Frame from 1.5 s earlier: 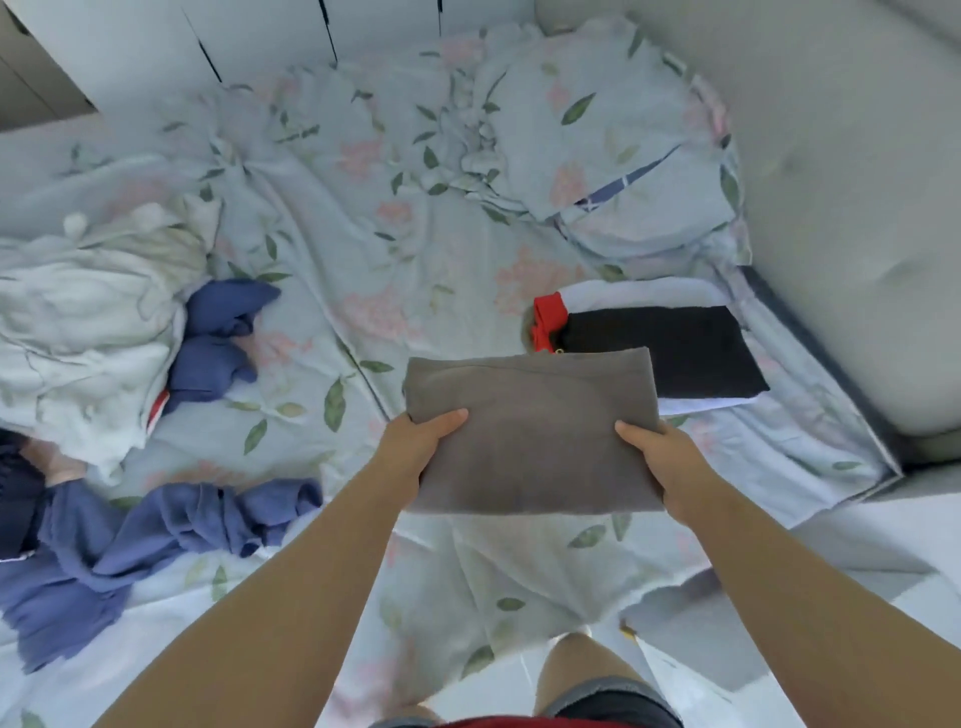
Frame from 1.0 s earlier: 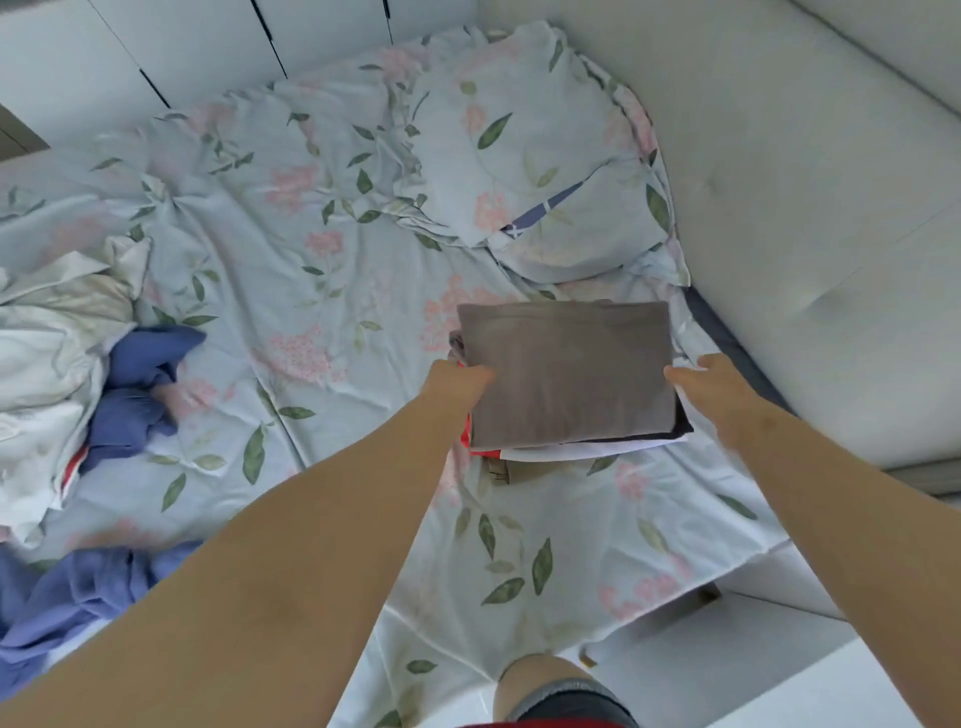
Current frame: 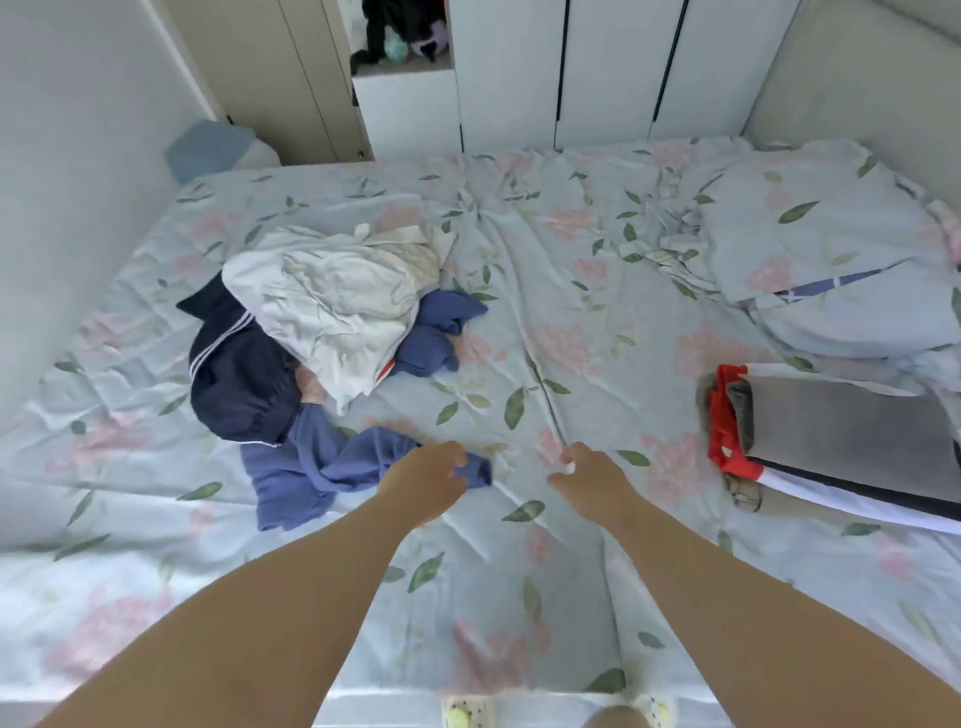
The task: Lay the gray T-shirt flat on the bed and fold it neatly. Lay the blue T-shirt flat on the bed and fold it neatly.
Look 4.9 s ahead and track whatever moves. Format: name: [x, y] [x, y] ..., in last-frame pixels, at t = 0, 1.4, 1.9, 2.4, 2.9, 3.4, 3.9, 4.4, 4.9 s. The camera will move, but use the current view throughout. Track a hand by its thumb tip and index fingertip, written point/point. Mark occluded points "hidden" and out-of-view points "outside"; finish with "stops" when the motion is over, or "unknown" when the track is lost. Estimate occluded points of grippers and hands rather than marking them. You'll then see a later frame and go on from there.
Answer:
blue embroidered T-shirt: [333, 458] [333, 458] [338, 463] [303, 448] [427, 418] [462, 415] [487, 399] [457, 414] [489, 431]
left hand: [462, 468]/[461, 460] [283, 523]/[291, 515] [276, 483]/[273, 487] [286, 353]/[281, 361] [343, 323]/[332, 334] [391, 268]/[384, 263] [372, 254]/[353, 244] [373, 227]/[366, 225] [385, 315]/[381, 325]
right hand: [554, 474]/[561, 459] [363, 522]/[379, 518] [361, 522]/[363, 522] [306, 381]/[306, 359] [441, 302]/[432, 307] [519, 233]/[500, 260] [533, 183]/[523, 236] [439, 299]/[449, 315] [621, 247]/[626, 257]

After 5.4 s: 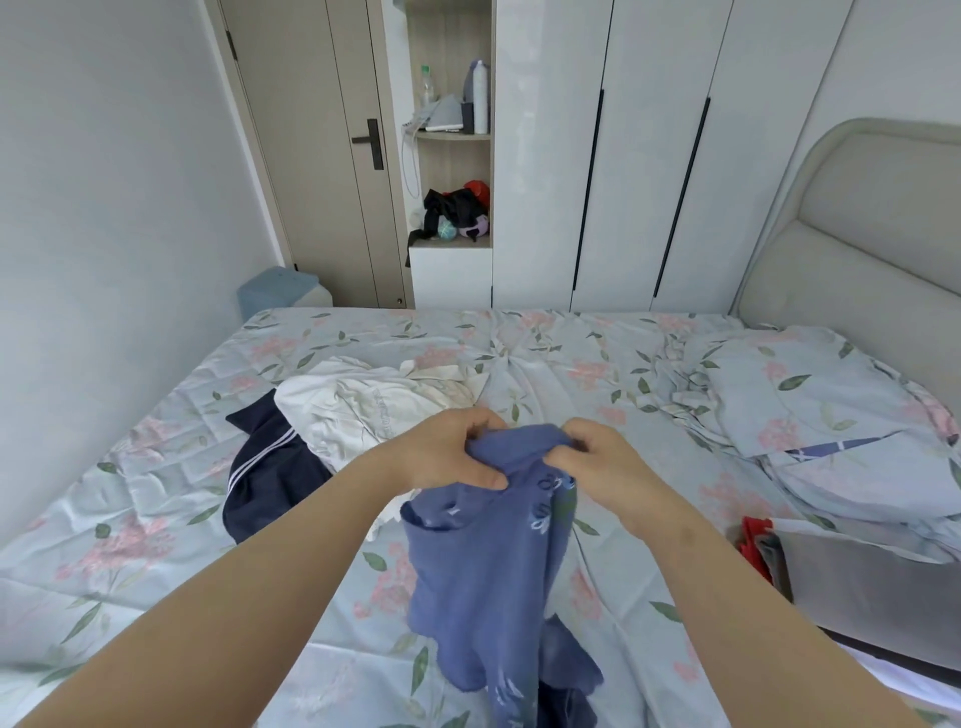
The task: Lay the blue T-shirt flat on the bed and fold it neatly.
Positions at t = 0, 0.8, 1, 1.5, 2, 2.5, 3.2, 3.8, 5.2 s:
blue embroidered T-shirt: [495, 570] [526, 544] [530, 553] [521, 464] [523, 399] [518, 471] [528, 572] [498, 581] [556, 490]
left hand: [506, 485]/[506, 453] [455, 454]/[448, 464] [397, 416]/[413, 420] [403, 297]/[406, 294] [367, 186]/[351, 205] [399, 312]/[389, 326] [506, 405]/[500, 420] [508, 444]/[509, 419] [485, 438]/[481, 437]
right hand: [548, 454]/[561, 456] [616, 370]/[636, 382] [617, 406]/[630, 392] [692, 297]/[681, 290] [723, 218]/[692, 207] [678, 299]/[684, 318] [552, 416]/[557, 424] [542, 448]/[523, 424] [545, 318]/[573, 343]

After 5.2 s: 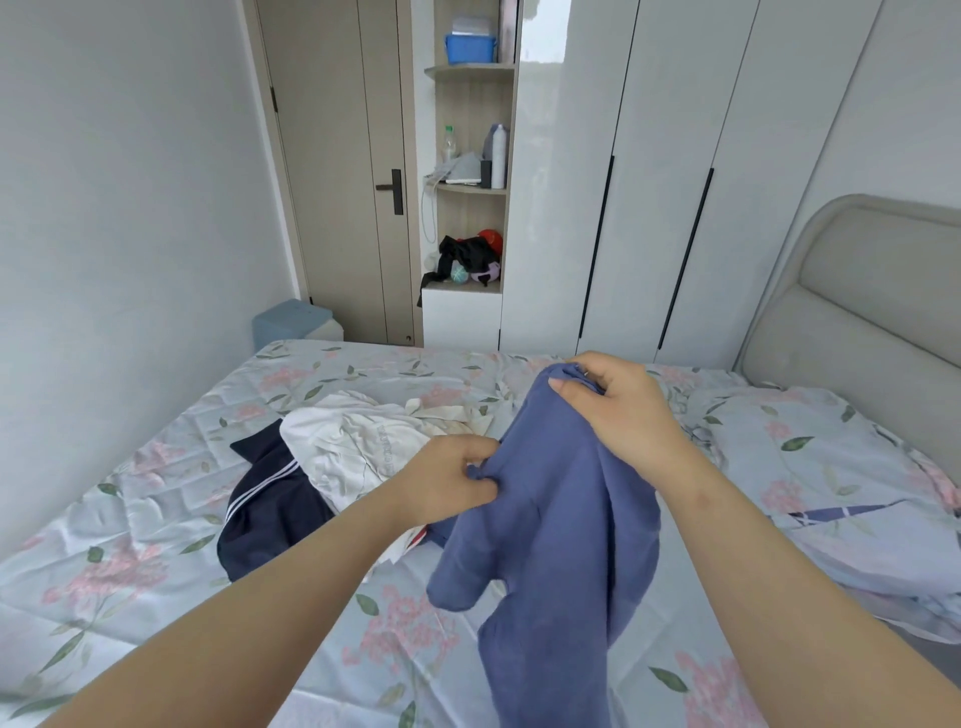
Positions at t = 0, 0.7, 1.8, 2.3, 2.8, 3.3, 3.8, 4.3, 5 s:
blue embroidered T-shirt: [559, 540] [542, 525] [538, 524] outside [534, 703] [553, 687] [545, 687] [542, 658] [544, 663]
left hand: [492, 484]/[487, 483] [434, 491]/[438, 475] [442, 468]/[448, 468] outside outside outside outside outside/[511, 689] outside
right hand: [554, 373]/[580, 397] [586, 411]/[620, 425] [712, 522]/[703, 536] outside outside outside outside outside/[588, 711] outside

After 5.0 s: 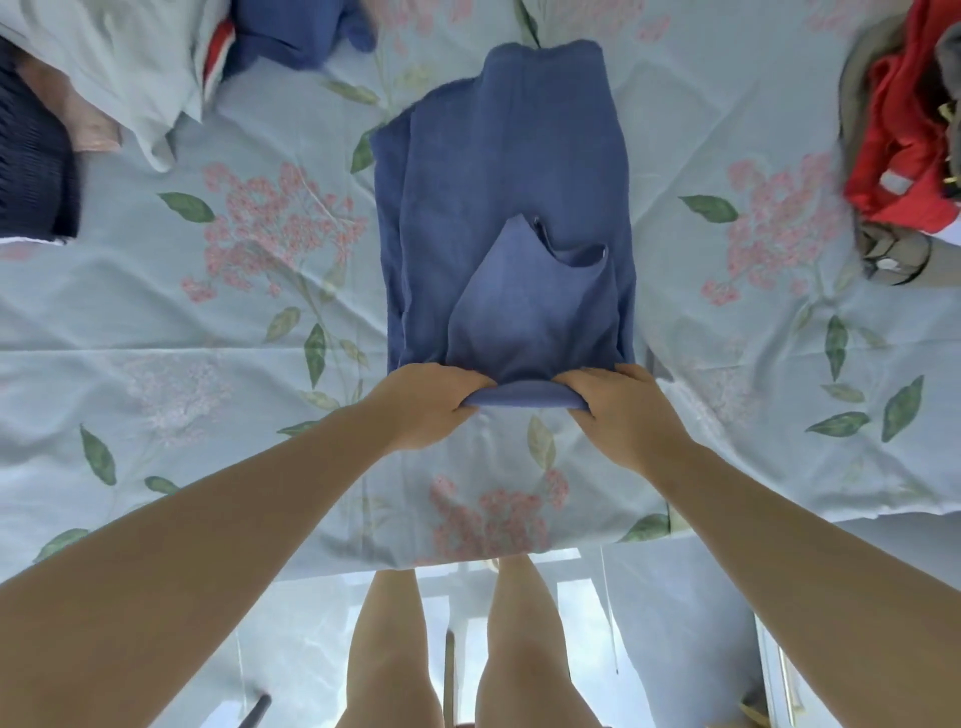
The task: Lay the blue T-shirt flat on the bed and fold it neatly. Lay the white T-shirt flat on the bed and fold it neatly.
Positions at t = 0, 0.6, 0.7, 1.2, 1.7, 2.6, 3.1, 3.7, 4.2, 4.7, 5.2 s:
blue embroidered T-shirt: [508, 240] [502, 326] [499, 317] [501, 314] [519, 322] outside outside outside outside hidden hidden
left hand: [477, 391]/[496, 384] [462, 343]/[460, 354] [458, 281]/[468, 282] [452, 312]/[360, 283] [471, 272]/[460, 286] outside outside outside unknown
right hand: [571, 391]/[558, 388] [579, 329]/[584, 345] [600, 252]/[589, 241] [555, 286]/[620, 261] [614, 290]/[609, 283] outside outside outside unknown

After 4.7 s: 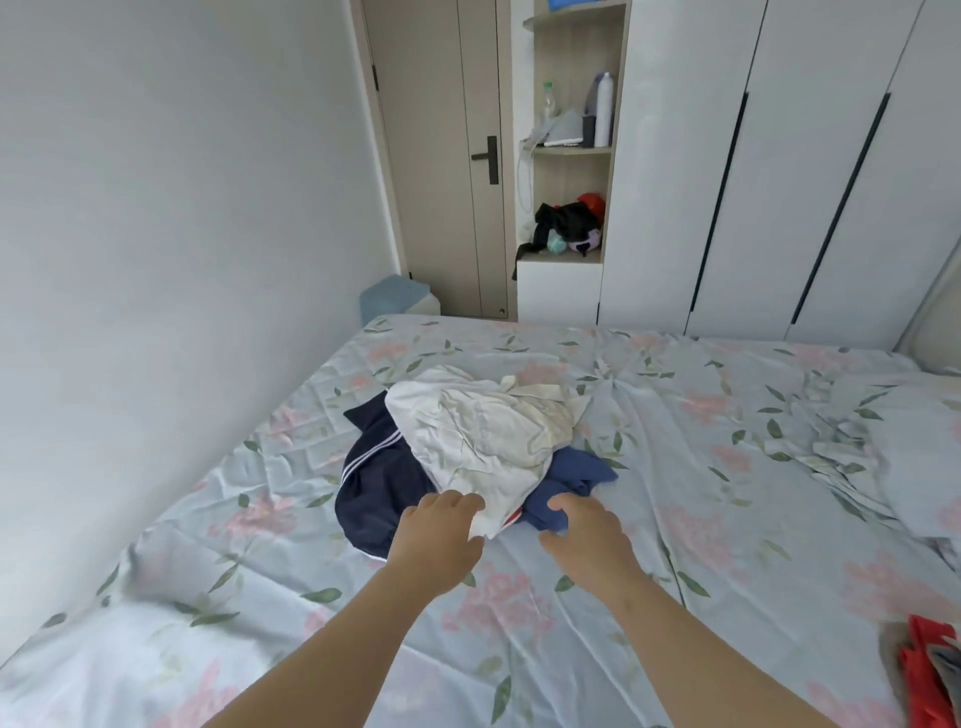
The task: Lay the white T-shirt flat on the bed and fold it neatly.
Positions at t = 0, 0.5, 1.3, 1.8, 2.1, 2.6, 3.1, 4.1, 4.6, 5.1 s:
white T-shirt with lettering: [488, 435] [488, 435] [492, 459] [494, 434] [506, 430] [512, 496] [567, 503] [604, 533] [593, 542] [597, 564]
left hand: [481, 523]/[483, 492] [428, 511]/[439, 495] [465, 488]/[462, 472] [466, 383]/[460, 378] [478, 303]/[475, 295] [439, 355]/[452, 348] [573, 354]/[569, 386] [555, 419]/[569, 429] [531, 473]/[532, 417] [558, 463]/[574, 471]
right hand: [546, 525]/[548, 510] [482, 511]/[497, 489] [494, 517]/[501, 503] [497, 468]/[509, 446] [515, 419]/[537, 377] [602, 422]/[595, 429] [591, 406]/[601, 418] [607, 477]/[616, 473] [639, 426]/[657, 450] [654, 531]/[660, 529]

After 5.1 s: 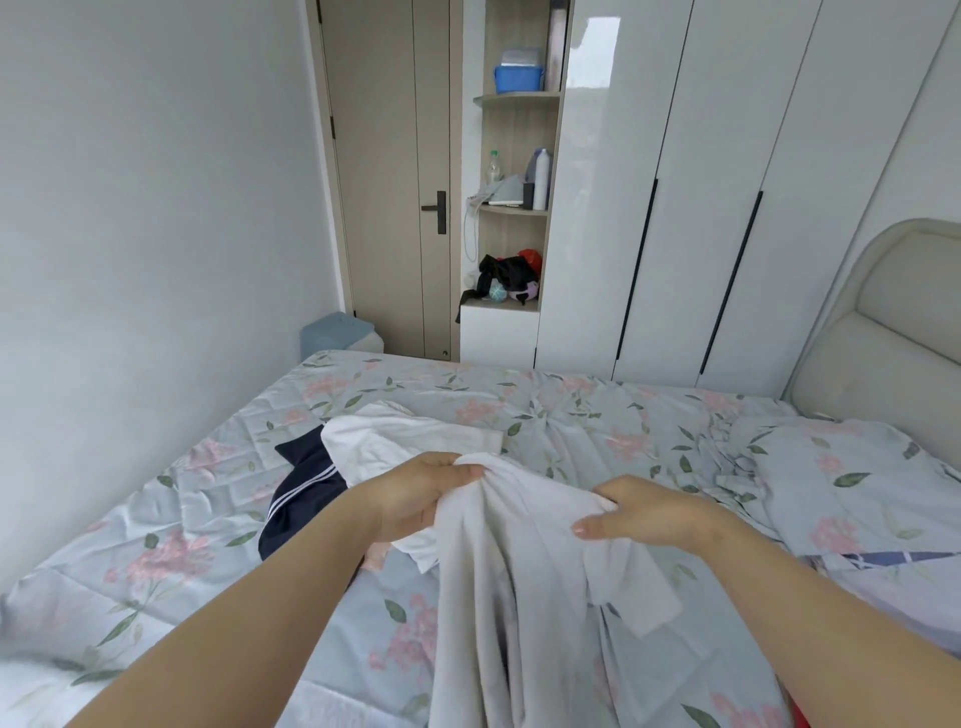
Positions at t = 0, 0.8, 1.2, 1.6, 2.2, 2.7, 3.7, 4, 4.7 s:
white T-shirt with lettering: [526, 585] [465, 591] [473, 576] [492, 585] [505, 576] [497, 574] [501, 569] [492, 546] [295, 663]
left hand: [487, 470]/[500, 477] [432, 446]/[432, 458] [418, 435]/[408, 430] [455, 453]/[381, 417] [496, 437]/[466, 430] [495, 402]/[493, 416] [373, 390]/[374, 398] [367, 348]/[371, 346] [73, 271]/[140, 271]
right hand: [567, 529]/[573, 528] [532, 531]/[526, 561] [495, 589]/[495, 592] [542, 461]/[537, 471] [561, 481]/[567, 499] [545, 531]/[566, 529] [644, 434]/[643, 459] [661, 396]/[641, 444] [701, 384]/[784, 384]

